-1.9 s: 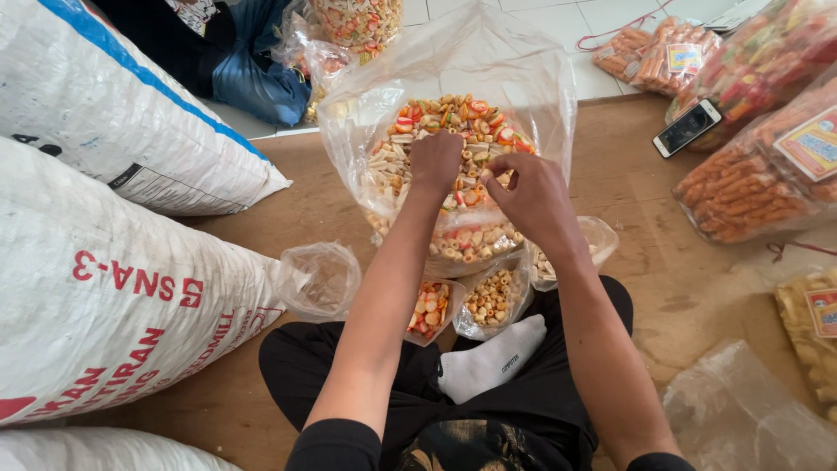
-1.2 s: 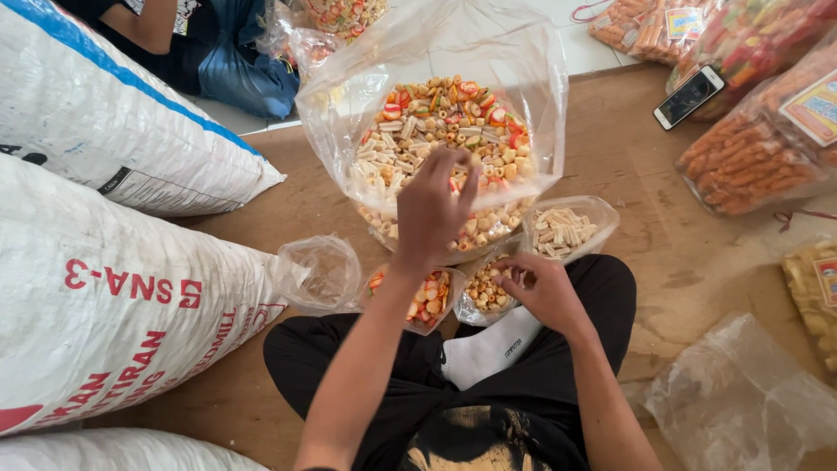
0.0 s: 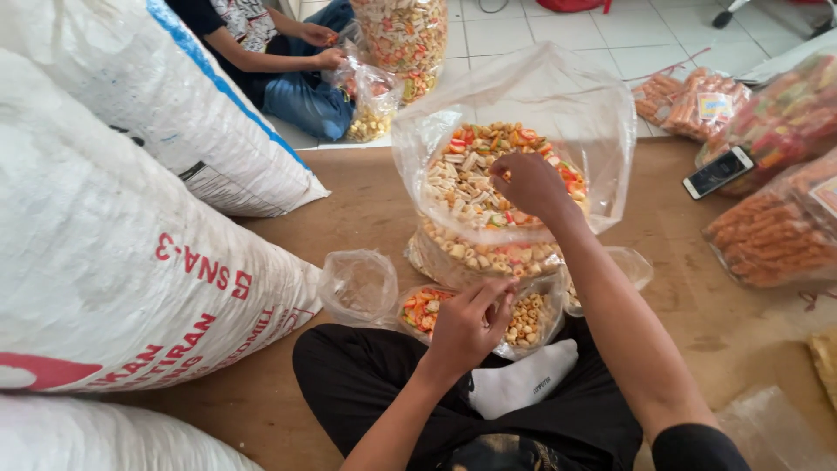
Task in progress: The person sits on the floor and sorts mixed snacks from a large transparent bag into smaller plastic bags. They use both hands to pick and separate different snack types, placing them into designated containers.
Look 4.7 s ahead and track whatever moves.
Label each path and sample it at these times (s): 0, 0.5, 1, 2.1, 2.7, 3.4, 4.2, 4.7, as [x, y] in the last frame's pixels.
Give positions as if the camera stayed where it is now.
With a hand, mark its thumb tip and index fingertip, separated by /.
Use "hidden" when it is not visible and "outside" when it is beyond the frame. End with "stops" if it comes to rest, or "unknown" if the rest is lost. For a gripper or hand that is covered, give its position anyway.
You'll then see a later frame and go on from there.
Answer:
pale stick snack piece: hidden hidden hidden [529, 182] [545, 188] [601, 286] hidden hidden
pale stick snack piece: hidden hidden hidden hidden hidden [587, 320] [588, 297] hidden
left hand: [511, 297]/[519, 283] [480, 234]/[486, 219] [472, 185]/[476, 188] [464, 177]/[467, 181] [483, 170]/[483, 167] [581, 322]/[573, 317] [598, 302]/[600, 291] [509, 211]/[510, 202]
right hand: [492, 181]/[493, 174] [480, 184]/[486, 179] [499, 177]/[504, 171] [528, 184]/[533, 177] [541, 197]/[548, 186] [599, 283]/[605, 281] [627, 255]/[630, 249] [518, 197]/[518, 181]

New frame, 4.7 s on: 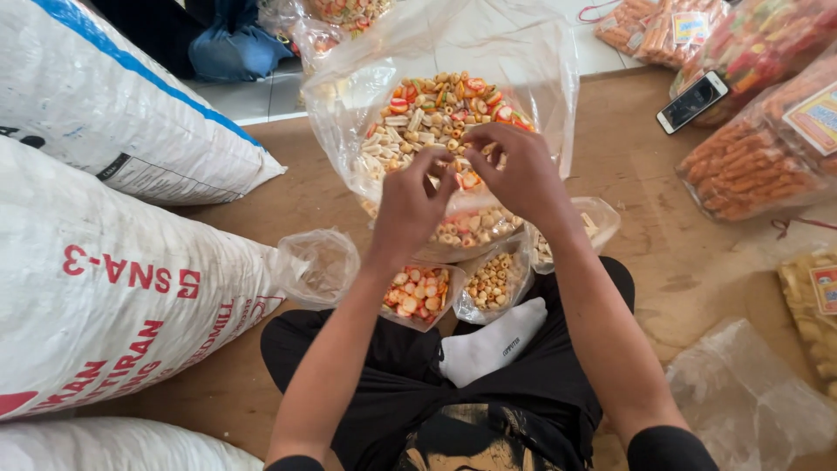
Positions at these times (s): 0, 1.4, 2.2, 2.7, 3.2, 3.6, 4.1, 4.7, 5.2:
pale stick snack piece: hidden [469, 136] [573, 242] hidden hidden hidden hidden hidden hidden
pale stick snack piece: hidden hidden [532, 267] [546, 240] hidden hidden hidden hidden hidden
left hand: [457, 171]/[457, 161] [452, 140]/[445, 142] [532, 277]/[528, 267] [554, 247]/[552, 242] [558, 273]/[567, 255] [483, 166]/[484, 155] [417, 135]/[419, 138] [421, 135]/[418, 134] [487, 219]/[491, 217]
right hand: [468, 154]/[465, 136] [467, 150]/[479, 142] [572, 243]/[578, 235] [566, 234]/[573, 231] [586, 223]/[587, 214] [491, 165]/[493, 154] [434, 152]/[441, 140] [437, 150]/[446, 147] [533, 210]/[540, 203]

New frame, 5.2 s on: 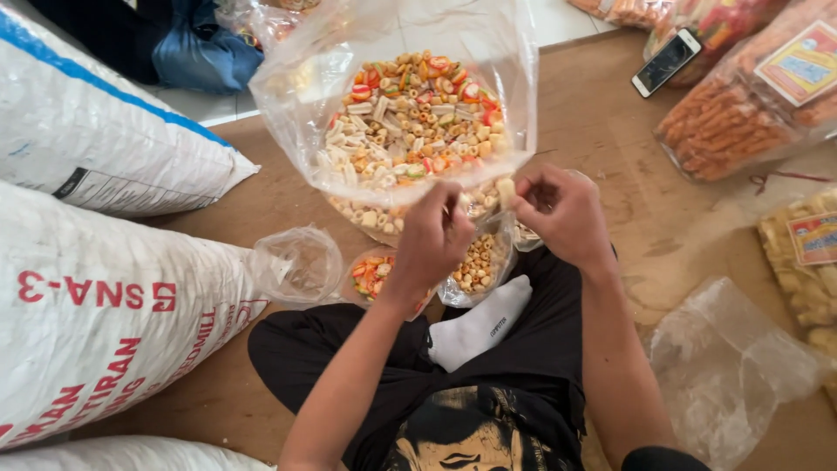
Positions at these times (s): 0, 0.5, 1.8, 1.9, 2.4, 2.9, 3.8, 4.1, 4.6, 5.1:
small bag of pale stick snacks: [530, 230] [530, 230] [568, 203] [565, 204] [560, 202] [555, 207] [556, 216] [554, 216] stops
pale stick snack piece: [505, 192] [561, 222] hidden hidden hidden hidden hidden hidden hidden hidden
pale stick snack piece: [464, 201] [539, 279] hidden hidden hidden hidden hidden hidden hidden hidden
left hand: [462, 214]/[466, 210] [539, 284]/[540, 280] [547, 202]/[546, 178] [540, 208]/[537, 193] [530, 221]/[524, 216] [525, 227]/[525, 233] [531, 225]/[541, 204] [530, 213]/[529, 204] [527, 227]/[537, 205] [530, 234]/[535, 214]
right hand: [510, 199]/[518, 190] [560, 220]/[563, 219] [551, 246]/[559, 174] [552, 249]/[556, 179] [545, 245]/[548, 174] [546, 248]/[545, 180] [548, 244]/[561, 188] [549, 250]/[563, 194] [560, 234]/[559, 195] [553, 226]/[553, 192]

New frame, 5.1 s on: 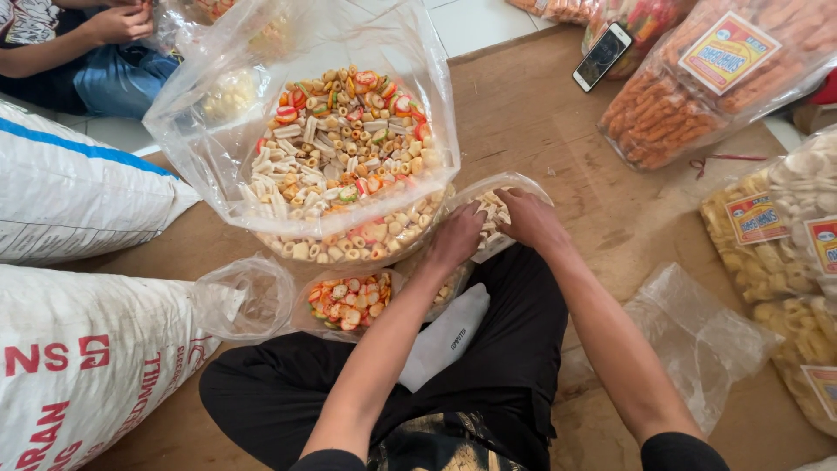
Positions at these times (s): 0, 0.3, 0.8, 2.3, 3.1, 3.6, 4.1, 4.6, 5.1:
small bag of golden ring snacks: [442, 283] [442, 283] [416, 280] [405, 288] [406, 277] [415, 273] stops
left hand: [480, 237]/[483, 217] [450, 241]/[465, 234] [405, 303]/[410, 271] [399, 305]/[410, 259] [381, 300]/[386, 290] [331, 305]/[330, 283] [329, 325]/[325, 279] [336, 290]/[333, 275] [326, 186]/[331, 172]
right hand: [500, 228]/[496, 194] [493, 228]/[489, 208] [439, 271]/[438, 262] [437, 304]/[415, 249] [413, 285]/[406, 267] [348, 308]/[341, 298] [375, 316]/[353, 279] [353, 303]/[341, 278] [351, 173]/[349, 156]

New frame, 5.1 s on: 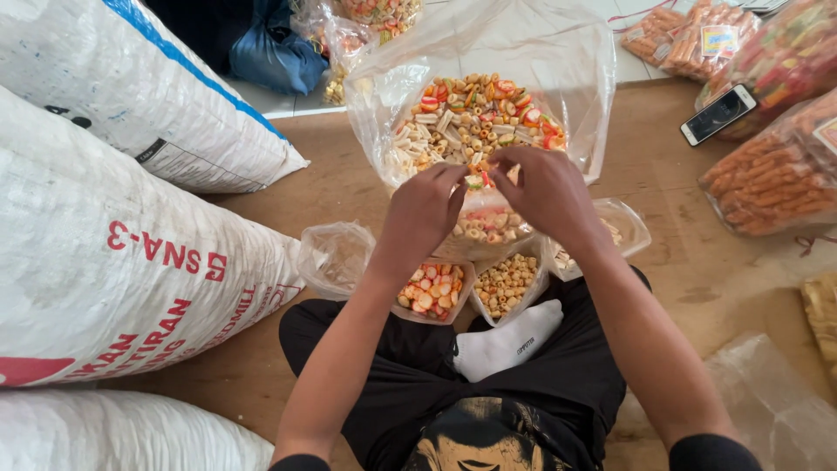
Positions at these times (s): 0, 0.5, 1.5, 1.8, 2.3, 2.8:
left hand: [464, 185]/[470, 174] [477, 180]/[480, 175] [404, 299]/[399, 290] [405, 299]/[403, 297] [400, 288]/[399, 277] [464, 190]/[472, 180]
right hand: [491, 178]/[490, 163] [483, 178]/[483, 175] [431, 316]/[422, 307] [436, 302]/[433, 299] [436, 305]/[430, 295] [496, 186]/[490, 172]

